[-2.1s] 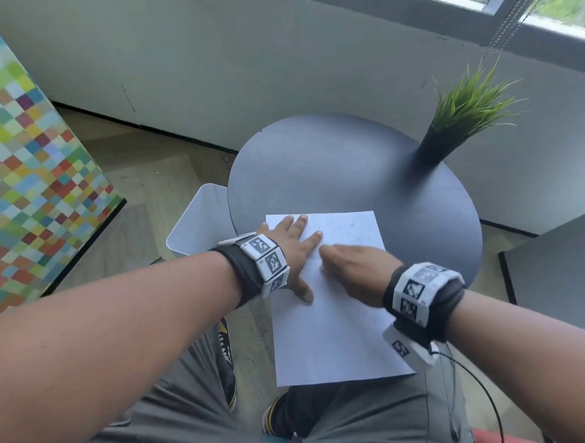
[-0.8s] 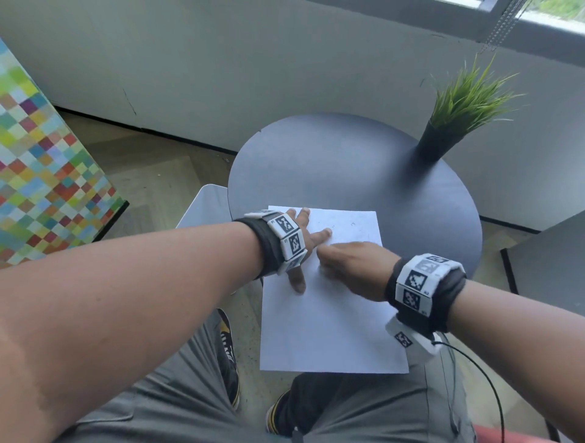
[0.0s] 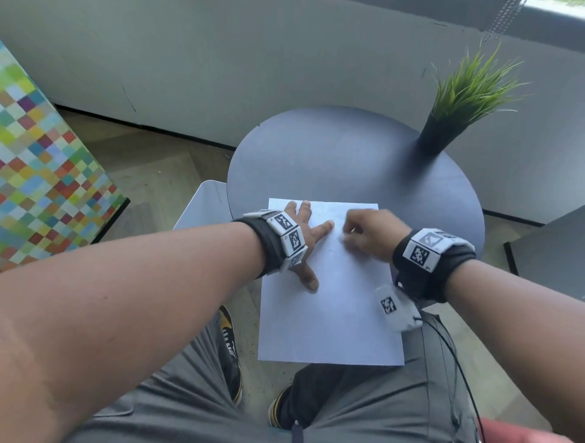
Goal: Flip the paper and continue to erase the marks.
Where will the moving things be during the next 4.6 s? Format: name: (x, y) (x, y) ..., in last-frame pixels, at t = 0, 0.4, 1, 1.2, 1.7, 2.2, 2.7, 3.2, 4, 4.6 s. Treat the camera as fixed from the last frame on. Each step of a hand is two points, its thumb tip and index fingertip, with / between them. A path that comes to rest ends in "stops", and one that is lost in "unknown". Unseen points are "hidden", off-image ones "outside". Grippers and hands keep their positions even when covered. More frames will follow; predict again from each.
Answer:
white sheet of paper: (328, 278) (326, 278) (327, 278) (325, 277) (321, 275) (317, 277) (311, 275) (311, 275) (311, 272) (313, 260)
small white eraser: (344, 237) (348, 226) (342, 234) (340, 237) (357, 229) (337, 256) (351, 230) (337, 257) (344, 245) (354, 226)
left hand: (317, 288)/(330, 216) (317, 288)/(333, 217) (316, 290)/(340, 218) (315, 289)/(339, 218) (329, 285)/(336, 221) (319, 287)/(341, 219) (328, 287)/(342, 216) (329, 287)/(344, 216) (337, 289)/(346, 216) (334, 277)/(343, 212)
right hand: (343, 238)/(345, 235) (350, 225)/(357, 223) (339, 239)/(340, 237) (340, 236)/(345, 234) (356, 229)/(363, 228) (338, 255)/(340, 253) (354, 227)/(360, 226) (338, 254)/(343, 253) (344, 243)/(351, 242) (353, 225)/(362, 225)

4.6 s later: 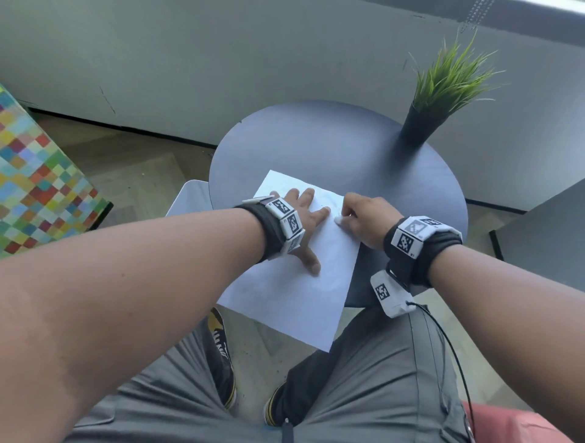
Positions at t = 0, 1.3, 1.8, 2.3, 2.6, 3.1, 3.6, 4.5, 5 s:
white sheet of paper: (299, 256) (301, 250) (302, 250) (302, 251) (301, 252) (293, 253) (289, 254) (291, 257) (321, 282)
small white eraser: (338, 220) (325, 254) (333, 242) (340, 231) (344, 224) (347, 240) (347, 235) (347, 227) (338, 228)
left hand: (320, 272)/(327, 206) (318, 283)/(331, 209) (318, 287)/(331, 208) (318, 287)/(331, 208) (330, 273)/(327, 214) (334, 280)/(345, 213) (336, 281)/(348, 213) (340, 280)/(341, 209) (307, 240)/(311, 209)
right hand: (337, 218)/(346, 218) (328, 250)/(331, 248) (334, 233)/(337, 230) (331, 258)/(330, 256) (342, 223)/(349, 221) (344, 238)/(350, 235) (335, 248)/(332, 242) (345, 223)/(354, 223) (336, 225)/(338, 224)

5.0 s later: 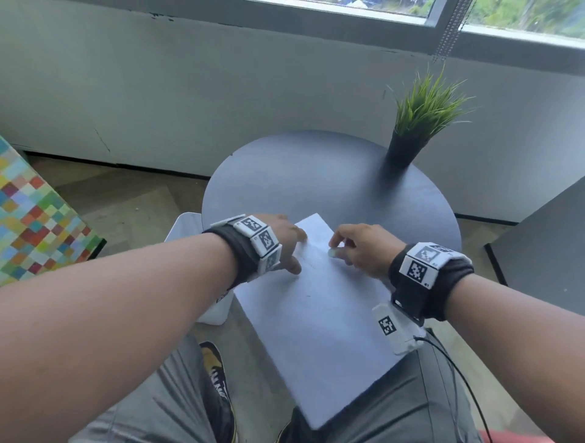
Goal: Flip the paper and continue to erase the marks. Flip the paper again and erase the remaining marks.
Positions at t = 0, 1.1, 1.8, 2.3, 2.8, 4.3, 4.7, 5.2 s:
white sheet of paper: (320, 311) (327, 312) (345, 304) (345, 303) (345, 301) (308, 216) (303, 199) (301, 237)
small white eraser: (333, 253) (315, 242) (296, 237) (290, 238) (322, 233) (384, 241) stops
left hand: (303, 268)/(305, 236) (304, 289)/(308, 218) (299, 273)/(300, 215) (299, 275)/(298, 217) (300, 275)/(301, 215) (250, 175)/(245, 181) (240, 187)/(244, 186) (248, 225)/(248, 222)
right hand: (331, 251)/(333, 249) (313, 240)/(318, 237) (299, 235)/(301, 233) (297, 234)/(301, 234) (324, 234)/(330, 233) (370, 201)/(382, 194) (370, 203)/(375, 212) (379, 222)/(376, 219)

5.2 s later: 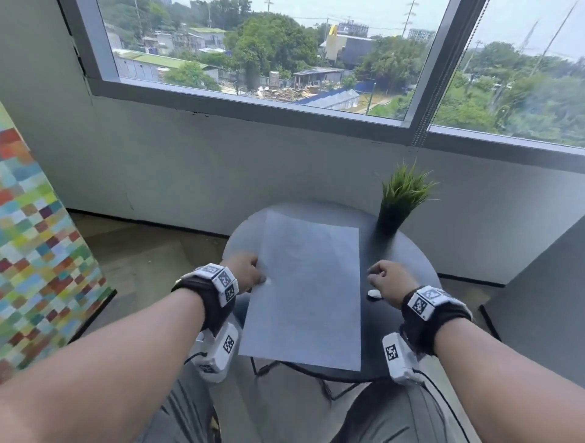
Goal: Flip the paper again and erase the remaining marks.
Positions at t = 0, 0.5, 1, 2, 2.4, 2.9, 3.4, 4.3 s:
white sheet of paper: (306, 290) (304, 307) (301, 314) (295, 312) (297, 311) (305, 305) (310, 295) (309, 295)
small white eraser: (374, 294) hidden hidden hidden hidden (305, 312) (326, 290) (310, 317)
left hand: (263, 279)/(263, 276) (292, 306)/(293, 263) (298, 328)/(308, 273) (286, 329)/(311, 275) (293, 330)/(310, 274) (296, 335)/(303, 276) (298, 337)/(300, 277) (296, 344)/(309, 281)
right hand: (372, 279)/(369, 277) (363, 273)/(359, 277) (312, 290)/(313, 289) (310, 310)/(308, 307) (304, 311)/(307, 309) (306, 310)/(311, 307) (326, 290)/(333, 287) (309, 314)/(311, 312)

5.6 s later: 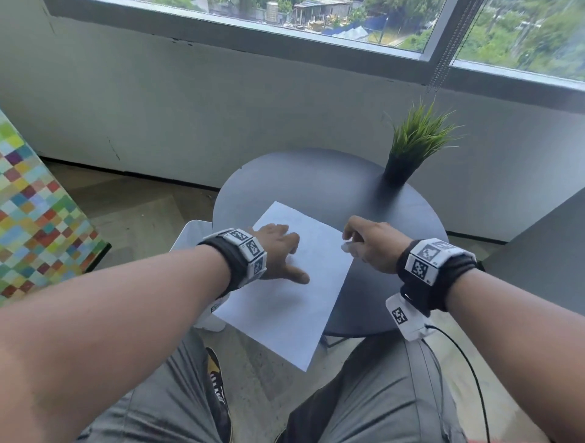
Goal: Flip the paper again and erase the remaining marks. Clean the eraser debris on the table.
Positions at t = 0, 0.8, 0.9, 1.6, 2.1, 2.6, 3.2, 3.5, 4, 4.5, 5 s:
white sheet of paper: (289, 278) (289, 282) (288, 282) (291, 282) (292, 284) (280, 282) (320, 189) (320, 204) (312, 210) (316, 181) (324, 177)
small white eraser: (346, 247) (322, 250) (324, 250) (342, 252) (354, 254) (374, 259) (374, 259) (374, 259) (374, 259) (373, 257) (367, 193)
left hand: (309, 278)/(291, 252) (303, 299)/(313, 236) (304, 300)/(313, 237) (304, 300)/(311, 236) (310, 289)/(297, 235) (242, 271)/(226, 261) (259, 160)/(259, 157) (262, 200)/(265, 202) (254, 228)/(252, 231) (273, 184)/(274, 181) (287, 174)/(290, 170)
right hand: (345, 245)/(348, 242) (323, 251)/(324, 249) (312, 275)/(305, 273) (315, 267)/(313, 264) (354, 252)/(358, 253) (337, 293)/(335, 286) (389, 193)/(391, 201) (381, 210)/(373, 212) (369, 229)/(366, 236) (370, 260)/(369, 254) (365, 193)/(367, 191)

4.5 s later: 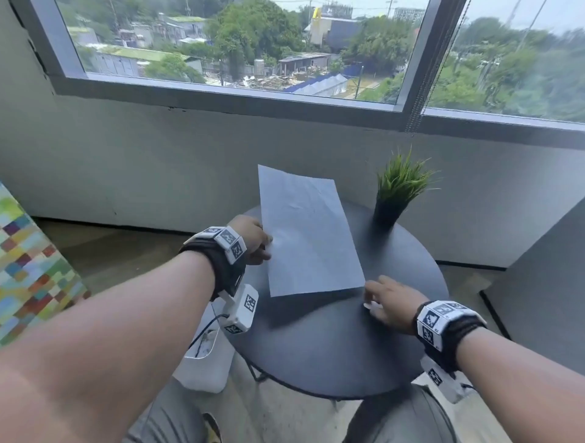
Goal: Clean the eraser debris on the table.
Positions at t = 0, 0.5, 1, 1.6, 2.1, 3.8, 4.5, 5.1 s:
white sheet of paper: (308, 234) (316, 225) stops
small white eraser: (371, 306) (359, 238) stops
white plastic trash bin: (206, 352) (206, 352) (206, 352) (206, 352) (206, 352) (206, 352) (192, 352) (189, 366)
left hand: (266, 240)/(266, 239) (280, 225)/(282, 221) (278, 252)/(256, 247) (313, 339)/(316, 315) (311, 325)/(318, 307) (184, 320)/(169, 324) (163, 347)/(160, 345) (155, 352)/(153, 353)
right hand: (369, 308)/(367, 302) (357, 238)/(359, 236) (366, 280)/(376, 260) (314, 343)/(315, 307) (331, 358)/(322, 321) (278, 384)/(305, 335) (321, 356)/(358, 338) (266, 360)/(301, 332)

